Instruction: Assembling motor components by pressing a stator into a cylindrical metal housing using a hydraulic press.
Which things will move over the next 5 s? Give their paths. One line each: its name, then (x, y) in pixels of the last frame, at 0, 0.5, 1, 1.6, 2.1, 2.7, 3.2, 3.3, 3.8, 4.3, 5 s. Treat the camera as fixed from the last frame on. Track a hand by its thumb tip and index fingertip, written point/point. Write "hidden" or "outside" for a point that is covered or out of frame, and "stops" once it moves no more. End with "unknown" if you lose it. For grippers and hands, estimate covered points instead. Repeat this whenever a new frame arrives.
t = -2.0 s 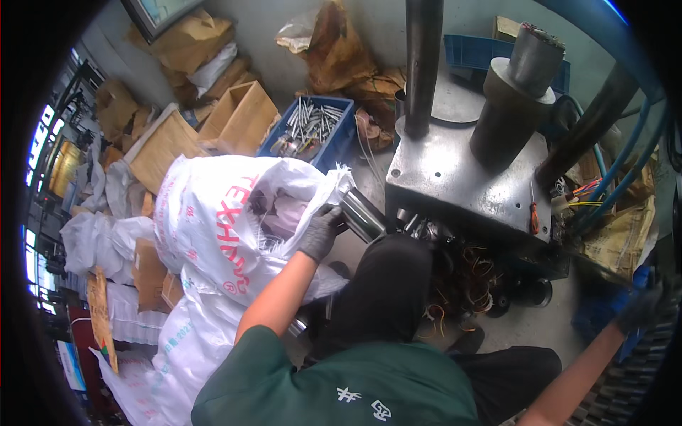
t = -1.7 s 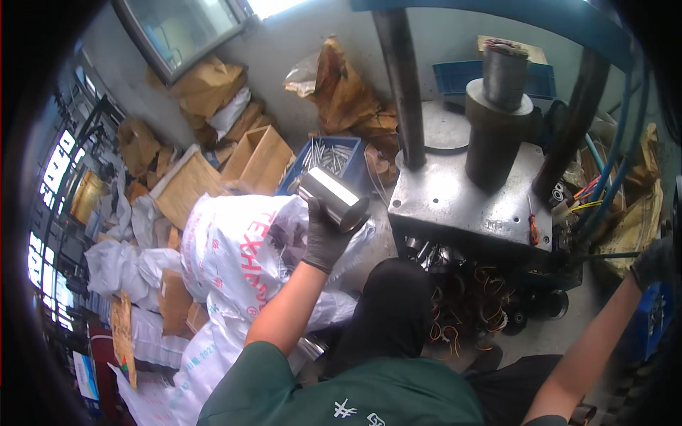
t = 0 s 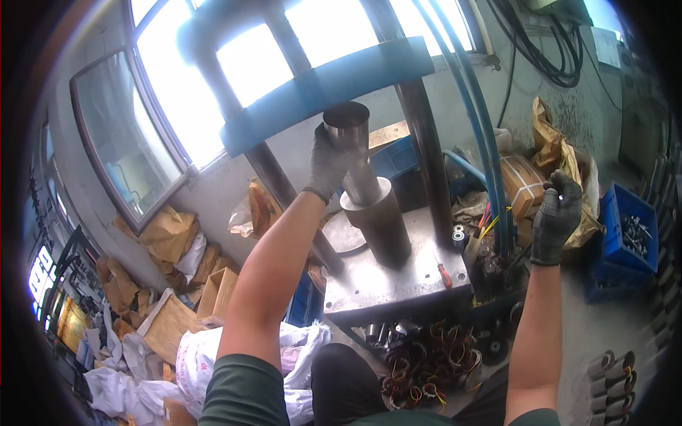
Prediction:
shiny steel motor housing: (347, 131) (341, 137) (337, 134) (352, 136) (352, 135) (354, 134) (352, 141) (349, 142) (357, 138) (350, 142) (356, 148)
press lever with ball knob: (525, 252) (537, 251) (530, 260) (530, 313) (530, 312) (530, 312) (529, 312) (526, 309) (534, 254) (524, 314) (526, 313)
left hand: (364, 146)/(339, 123) (352, 133)/(336, 130) (359, 151)/(337, 145) (371, 168)/(354, 157) (370, 168)/(352, 156) (373, 166)/(354, 155) (348, 158)/(351, 152) (354, 158)/(350, 150) (378, 172)/(350, 150) (355, 152)/(352, 146) (370, 167)/(349, 156)
right hand: (554, 189)/(556, 173) (559, 185)/(558, 180) (544, 205)/(549, 204) (540, 369)/(546, 364) (542, 361)/(553, 364) (547, 366)/(547, 362) (544, 363)/(545, 357) (548, 357)/(546, 352) (548, 204)/(545, 192) (528, 369)/(540, 360) (539, 357)/(547, 357)

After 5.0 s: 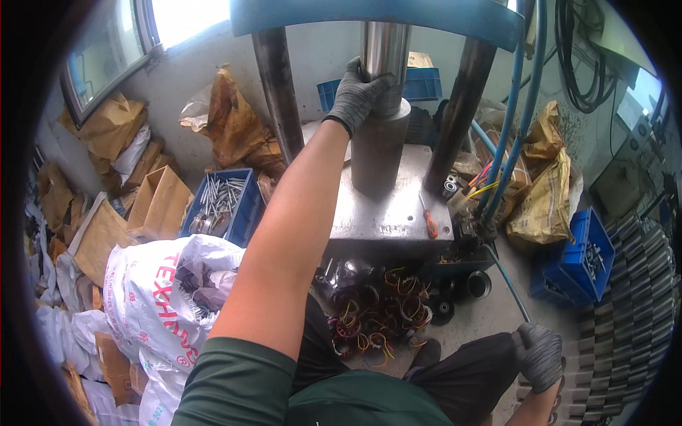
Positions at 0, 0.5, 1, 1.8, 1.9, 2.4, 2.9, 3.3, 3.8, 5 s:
shiny steel motor housing: (385, 55) (385, 63) (387, 69) (384, 72) (382, 73) (385, 74) (384, 76) (382, 75) (383, 76) (366, 109)
press lever with ball knob: (511, 290) (513, 288) (513, 289) (514, 283) (514, 286) (515, 287) (516, 282) (515, 281) (515, 284) (542, 228)
left hand: (395, 80)/(368, 61) (396, 86)/(372, 62) (403, 84)/(371, 60) (399, 89)/(372, 71) (398, 88)/(371, 70) (400, 91)/(371, 73) (399, 91)/(371, 74) (400, 92)/(372, 74) (400, 92)/(372, 75) (388, 131)/(364, 98)
right hand: (516, 336)/(523, 339) (518, 339)/(520, 335) (521, 342)/(517, 333) (527, 333)/(523, 325) (524, 337)/(521, 330) (528, 335)/(523, 326) (531, 328)/(526, 318) (528, 332)/(524, 323) (527, 331)/(522, 322) (560, 162)/(569, 169)

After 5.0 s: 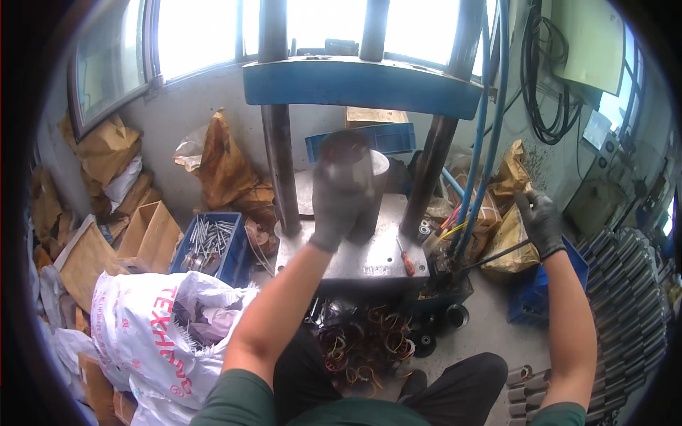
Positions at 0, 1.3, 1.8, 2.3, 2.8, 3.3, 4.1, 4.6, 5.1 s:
shiny steel motor housing: (347, 165) (296, 217) (309, 216) (380, 269) (462, 335) (481, 386) (488, 404) outside outside
wound stator with coloured wires: hidden hidden hidden hidden hidden (486, 383) (493, 404) outside outside
short grey metal sleeve: hidden (354, 253) (362, 148) stops
press lever with ball knob: (503, 253) (499, 296) stops
left hand: (366, 184)/(346, 156) (305, 218)/(310, 216) (317, 222)/(319, 216) (382, 288)/(375, 244) (351, 270)/(336, 242) (318, 268)/(319, 262) (310, 242)/(305, 234) (308, 249)/(306, 238) (307, 256)/(303, 246)
right hand: (514, 196)/(523, 200) (374, 269)/(381, 237) (359, 160)/(375, 144) (405, 268)/(393, 258) (475, 340)/(468, 333) (479, 390)/(476, 390) (488, 404)/(482, 407) outside (481, 408)/(481, 409)

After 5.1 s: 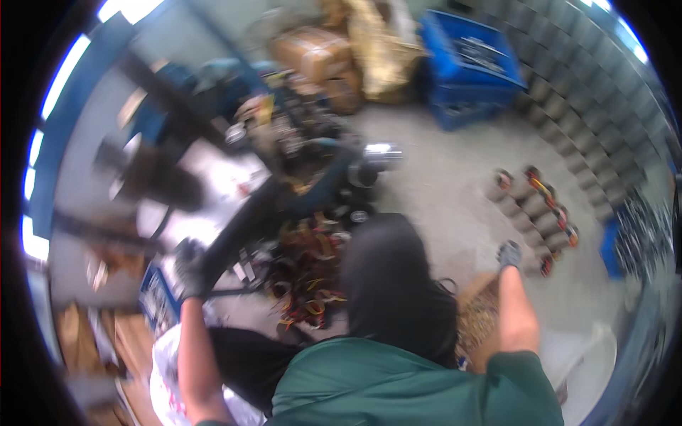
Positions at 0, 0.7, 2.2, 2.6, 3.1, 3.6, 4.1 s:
wound stator with coloured wires: hidden (362, 213) (233, 205) (217, 226) (211, 223) (213, 233) (214, 234)
orange-handled screwdriver: (248, 179) (248, 179) (248, 179) (248, 179) (245, 165) (242, 150) (217, 208)
left hand: (196, 247)/(192, 240) (214, 232)/(211, 225) (254, 240)/(214, 210) (214, 233)/(211, 208) (233, 249)/(195, 214) (233, 252)/(193, 221) (235, 255)/(192, 221)
right hand: (503, 242)/(504, 243) (362, 216)/(364, 209) (239, 209)/(229, 187) (222, 223)/(215, 196) (255, 170)/(251, 155) (239, 160)/(237, 144) (214, 217)/(206, 200)

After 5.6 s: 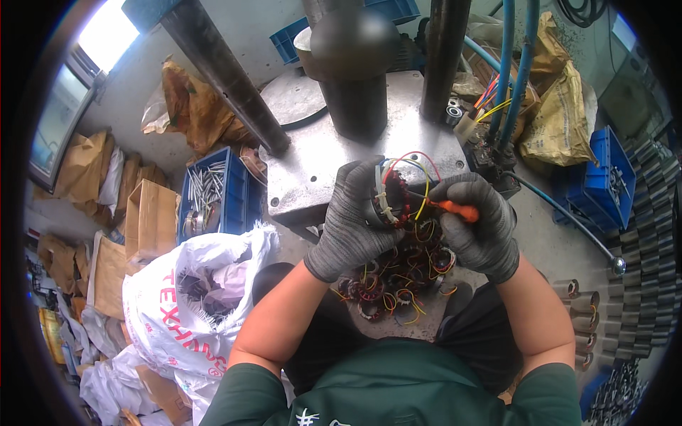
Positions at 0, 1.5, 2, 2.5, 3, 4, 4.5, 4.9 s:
wound stator with coloured wires: (391, 196) (358, 177) (397, 198) (417, 201) (403, 213) (407, 216) (418, 201) (422, 207)
orange-handled screwdriver: (452, 208) (438, 141) (430, 143) stops
left hand: (397, 229)/(382, 160) (391, 216)/(334, 150) (411, 235)/(375, 157) (383, 194)/(392, 171) (393, 202)/(405, 196) (408, 212)/(399, 187) (412, 219)/(392, 166) (429, 238)/(406, 170)
right hand: (443, 216)/(451, 196) (447, 151)/(446, 141) (407, 171)/(395, 166) (428, 183)/(405, 178) (419, 196)/(399, 191) (397, 249)/(406, 182) (435, 191)/(411, 177) (446, 177)/(416, 175)

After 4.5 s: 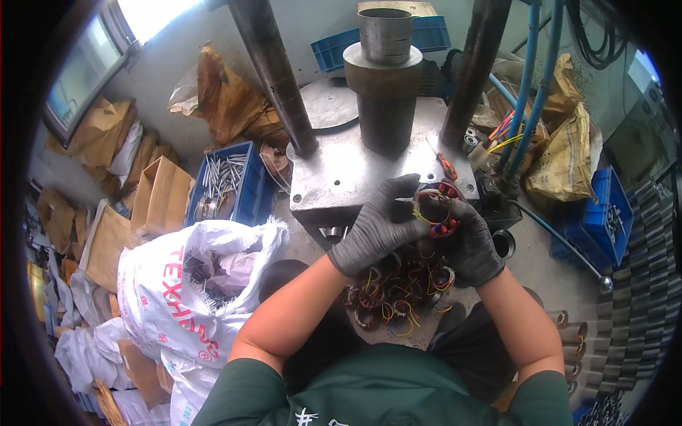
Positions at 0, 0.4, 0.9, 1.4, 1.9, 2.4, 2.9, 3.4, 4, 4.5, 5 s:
wound stator with coloured wires: (436, 211) (439, 217) (457, 214) (511, 83) outside (392, 5) (385, 2) stops
shiny steel motor housing: hidden hidden hidden hidden hidden hidden hidden (295, 313) (298, 302) (292, 217) (422, 195)
left hand: (427, 228)/(413, 180) (438, 249)/(426, 185) (437, 244)/(439, 184) (465, 96)/(448, 58) (393, 11)/outside (390, 22)/(360, 10) (296, 109)/(297, 120) (313, 321)/(307, 315) (308, 313)/(299, 287) (269, 236)/(238, 188) (393, 189)/(413, 179)
right hand: (451, 205)/(429, 192) (461, 194)/(434, 191) (471, 187)/(445, 181) (477, 172)/(446, 175) (403, 257)/(386, 245) (419, 285)/(411, 275) (457, 269)/(454, 254) (472, 269)/(461, 257) (499, 222)/(499, 205) (461, 231)/(455, 190) (456, 217)/(427, 199)

